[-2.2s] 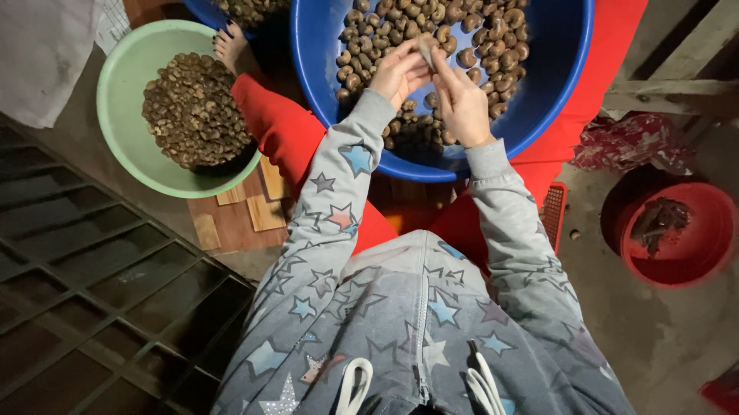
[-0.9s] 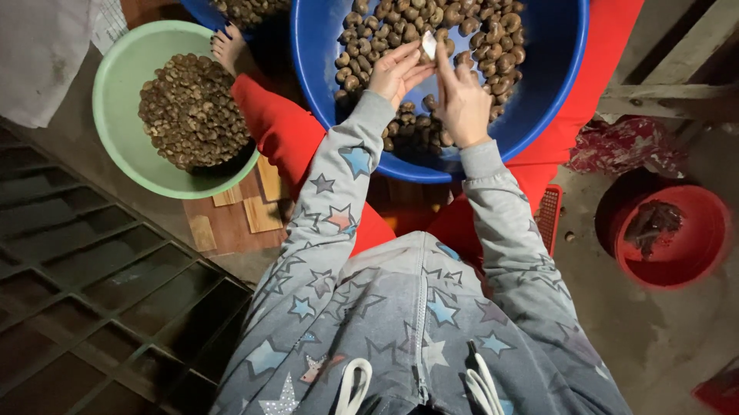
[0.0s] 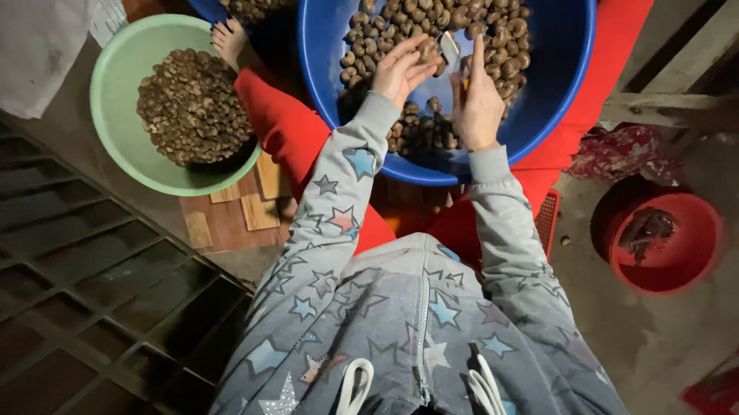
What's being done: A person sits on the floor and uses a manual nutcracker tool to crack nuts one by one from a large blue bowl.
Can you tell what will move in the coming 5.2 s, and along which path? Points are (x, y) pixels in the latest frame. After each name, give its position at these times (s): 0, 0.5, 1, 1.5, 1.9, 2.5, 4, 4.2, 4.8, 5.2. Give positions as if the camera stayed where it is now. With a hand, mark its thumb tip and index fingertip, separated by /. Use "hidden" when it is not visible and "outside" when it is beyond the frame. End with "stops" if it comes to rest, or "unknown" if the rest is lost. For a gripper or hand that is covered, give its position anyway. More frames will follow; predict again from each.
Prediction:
small knife with orange handle: (456, 68) (450, 78) (469, 65) (475, 57) (454, 68) (464, 64) (463, 65) (449, 72) (456, 70) (456, 70)
brown cashew nut: (428, 51) (432, 62) (437, 61) (441, 62) (443, 63) (446, 59) (442, 59) (435, 62) (441, 67) (442, 68)
left hand: (415, 56)/(422, 34) (424, 62)/(429, 47) (428, 65)/(432, 44) (442, 76)/(444, 51) (442, 70)/(445, 50) (437, 71)/(440, 51) (430, 70)/(438, 50) (430, 62)/(441, 54) (435, 68)/(441, 57) (434, 67)/(440, 58)
right hand: (452, 76)/(481, 40) (447, 85)/(452, 59) (474, 63)/(461, 75) (467, 69)/(469, 45) (451, 84)/(454, 50) (454, 81)/(457, 53) (452, 80)/(457, 49) (440, 91)/(450, 50) (444, 89)/(452, 54) (454, 96)/(452, 66)

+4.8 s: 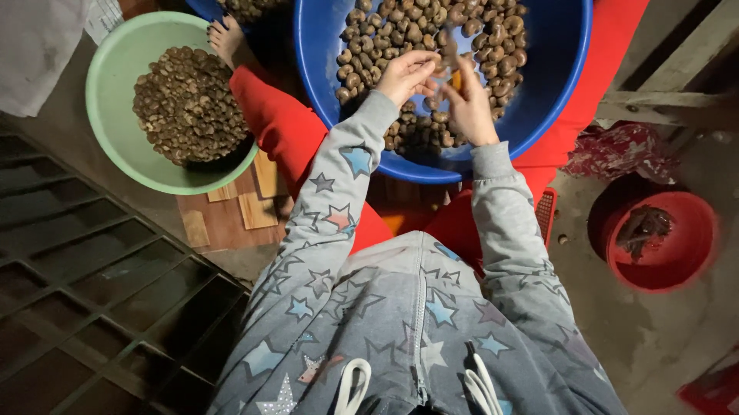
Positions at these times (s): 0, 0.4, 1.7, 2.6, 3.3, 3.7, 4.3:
small knife with orange handle: (454, 69) (455, 69) (605, 223) (462, 65) (432, 88) (432, 88) (445, 93)
brown cashew nut: hidden hidden hidden (411, 33) (421, 53) (424, 58) (440, 63)
left hand: (433, 67)/(439, 56) (432, 66)/(438, 57) (417, 32)/(419, 20) (423, 35)/(416, 21) (415, 62)/(409, 39) (421, 60)/(415, 40) (433, 76)/(436, 47)
right hand: (442, 88)/(450, 53) (452, 95)/(450, 66) (593, 221)/(598, 225) (473, 63)/(452, 78) (440, 77)/(436, 55) (439, 79)/(432, 56) (451, 75)/(444, 55)

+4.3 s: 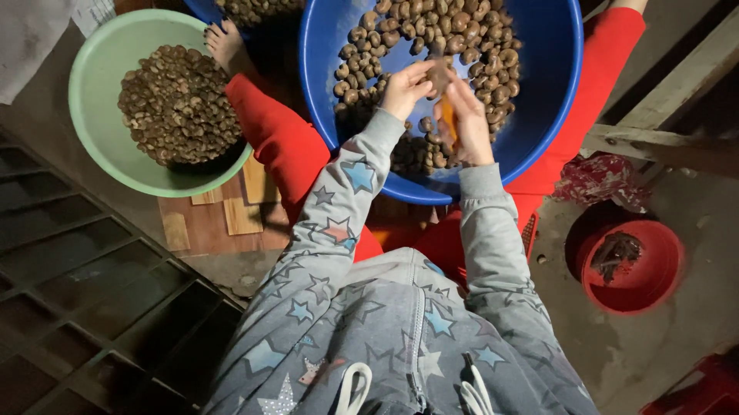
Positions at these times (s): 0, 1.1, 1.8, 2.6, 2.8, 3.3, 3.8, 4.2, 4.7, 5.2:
small knife with orange handle: (445, 103) (458, 88) (448, 96) (449, 98) (455, 98) (463, 85) (449, 102) (463, 91) (576, 202) (605, 247)
left hand: (429, 88)/(433, 60) (429, 82)/(436, 66) (433, 76)/(442, 72) (436, 88)/(435, 75) (439, 90)/(439, 80) (433, 79)/(433, 77) (431, 80)/(434, 83) (440, 88)/(438, 97) (414, 67)/(420, 62) (415, 51)/(421, 33)
right hand: (453, 86)/(445, 67) (468, 83)/(453, 81) (456, 89)/(458, 64) (454, 93)/(453, 72) (464, 86)/(455, 72) (472, 87)/(465, 70) (454, 90)/(449, 70) (445, 93)/(445, 95) (557, 184)/(570, 169) (597, 250)/(595, 245)

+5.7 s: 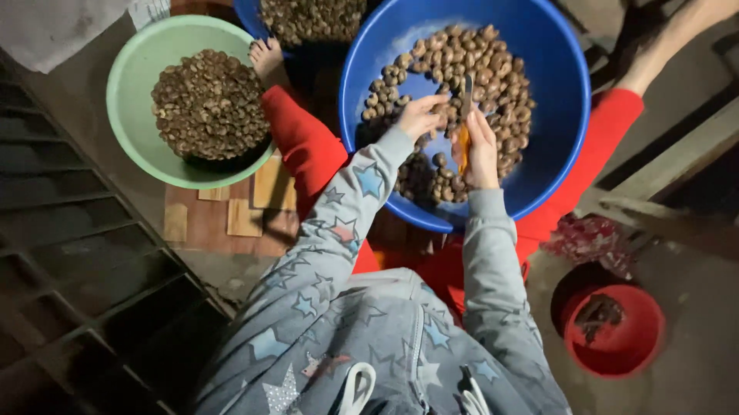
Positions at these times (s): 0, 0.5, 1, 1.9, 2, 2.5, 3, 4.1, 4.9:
small knife with orange handle: (465, 121) (463, 114) (443, 117) (451, 117) (452, 120) (461, 115) (444, 120) (450, 117) (460, 120)
left hand: (440, 119)/(447, 98) (435, 103)/(441, 87) (431, 104)/(436, 89) (443, 108)/(447, 107) (439, 105)/(444, 103) (435, 102)/(438, 97) (433, 101)/(437, 97) (432, 106)/(436, 90) (433, 106)/(440, 96)
right hand: (472, 116)/(467, 100) (473, 106)/(460, 106) (443, 119)/(449, 94) (456, 112)/(452, 94) (459, 111)/(455, 99) (470, 109)/(459, 98) (449, 115)/(447, 94) (457, 111)/(448, 100) (471, 109)/(457, 102)

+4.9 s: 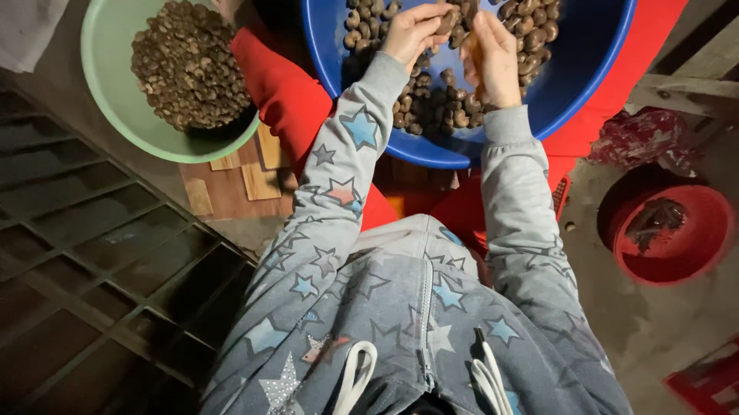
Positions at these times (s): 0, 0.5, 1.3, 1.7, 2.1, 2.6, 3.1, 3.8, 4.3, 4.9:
small knife with orange handle: (471, 35) (459, 59) (460, 38) (465, 31) (460, 36) (465, 28) (477, 38) (600, 219) (498, 68) (486, 41)
left hand: (440, 21)/(449, 5) (423, 18)/(426, 2) (429, 11)/(442, 5) (434, 1)/(446, 6) (437, 8)/(444, 3) (436, 7)/outside (445, 11)/(447, 8) (451, 72)/(456, 66) (448, 38)/(455, 10) (455, 41)/(459, 15)
right hand: (483, 17)/(465, 11) (454, 35)/(452, 11) (470, 23)/(458, 1) (470, 17)/outside (466, 20)/outside (478, 13)/(457, 10) (477, 11)/outside (580, 220)/(579, 218) (501, 42)/(484, 28) (499, 30)/(485, 32)

